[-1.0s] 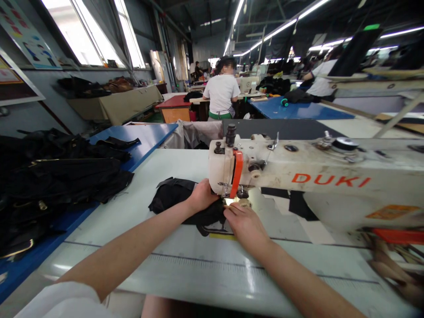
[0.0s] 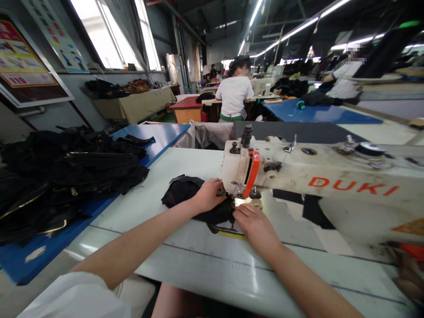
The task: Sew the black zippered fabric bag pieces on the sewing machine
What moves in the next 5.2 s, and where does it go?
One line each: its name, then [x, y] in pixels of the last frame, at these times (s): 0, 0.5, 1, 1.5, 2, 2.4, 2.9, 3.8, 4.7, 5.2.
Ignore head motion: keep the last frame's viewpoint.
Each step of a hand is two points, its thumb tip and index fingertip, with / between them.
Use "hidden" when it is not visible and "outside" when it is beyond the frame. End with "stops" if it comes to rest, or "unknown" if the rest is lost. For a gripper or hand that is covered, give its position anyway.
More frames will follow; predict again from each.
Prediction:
small gray fabric label: [213, 189] [213, 189] [213, 189] [216, 188] [219, 187] [221, 186] [226, 206] hidden hidden hidden
right hand: [237, 217]/[235, 220] [236, 217]/[236, 223] [236, 226]/[229, 224] [238, 227]/[229, 226] [238, 228]/[227, 224] [237, 228]/[226, 224] [238, 234]/[227, 227] [240, 243]/[224, 228] [239, 242]/[224, 228] [245, 221]/[236, 218]

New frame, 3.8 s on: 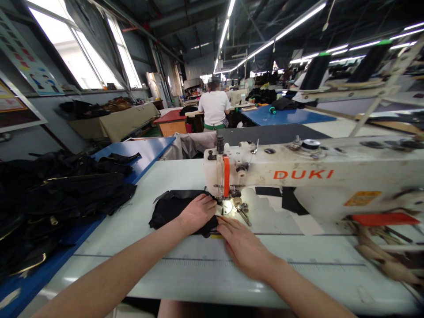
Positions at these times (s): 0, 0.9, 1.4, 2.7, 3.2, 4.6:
left hand: [216, 212]/[216, 211] [219, 214]/[218, 215] [212, 220]/[222, 214] [213, 220]/[222, 212] [215, 221]/[222, 217] [213, 212]/[221, 206]
right hand: [230, 241]/[214, 231] [229, 241]/[214, 230] [232, 220]/[224, 219] [228, 218]/[223, 217] [229, 226]/[223, 228] [231, 218]/[225, 218]

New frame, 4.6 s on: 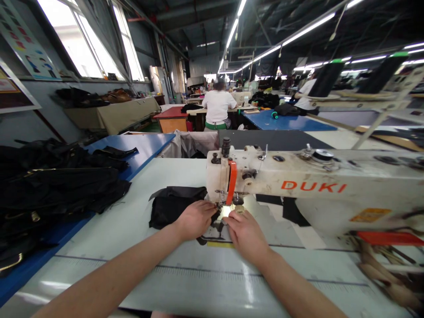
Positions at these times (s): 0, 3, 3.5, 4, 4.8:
black zippered fabric bag piece: [182, 208] hidden outside outside outside

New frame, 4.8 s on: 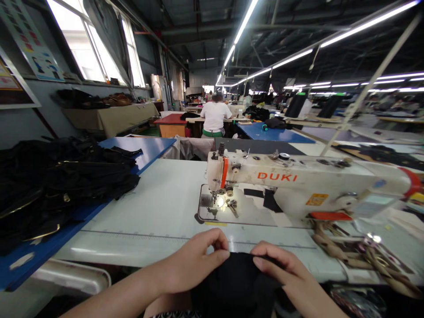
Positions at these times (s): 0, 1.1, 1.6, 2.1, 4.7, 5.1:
black zippered fabric bag piece: [235, 285] [246, 285] [242, 280] [160, 224] [188, 201] [187, 199]
left hand: [227, 253]/[227, 256] [236, 269]/[234, 272] unknown
right hand: [253, 259]/[255, 269] [267, 276]/[262, 275] [266, 277]/[260, 275] [200, 224]/[202, 226] [222, 210]/[217, 208] [219, 205]/[216, 203]

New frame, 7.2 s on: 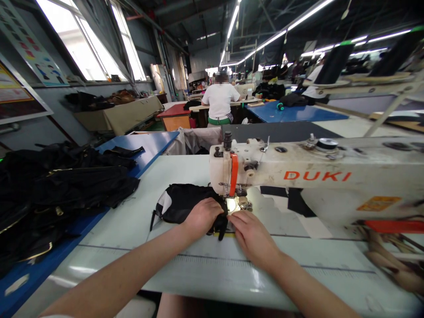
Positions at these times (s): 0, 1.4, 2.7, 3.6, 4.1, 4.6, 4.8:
left hand: [224, 213]/[225, 216] [224, 218]/[227, 216] [217, 221]/[226, 214] [217, 215]/[226, 212] [219, 207]/[225, 207] [218, 211]/[224, 204] [215, 212]/[223, 206]
right hand: [236, 227]/[225, 221] [237, 228]/[226, 228] [234, 217]/[227, 214] [234, 217]/[227, 214] [236, 219]/[226, 216] stops

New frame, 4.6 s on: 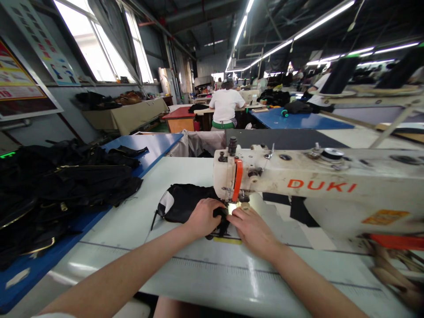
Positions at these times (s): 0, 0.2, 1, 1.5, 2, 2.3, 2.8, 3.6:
left hand: [220, 215]/[226, 209] [216, 216]/[225, 211] [225, 217]/[224, 217] [226, 221]/[229, 219] [223, 222]/[227, 221] [221, 223]/[227, 220] [221, 224]/[227, 221] [222, 214]/[227, 212]

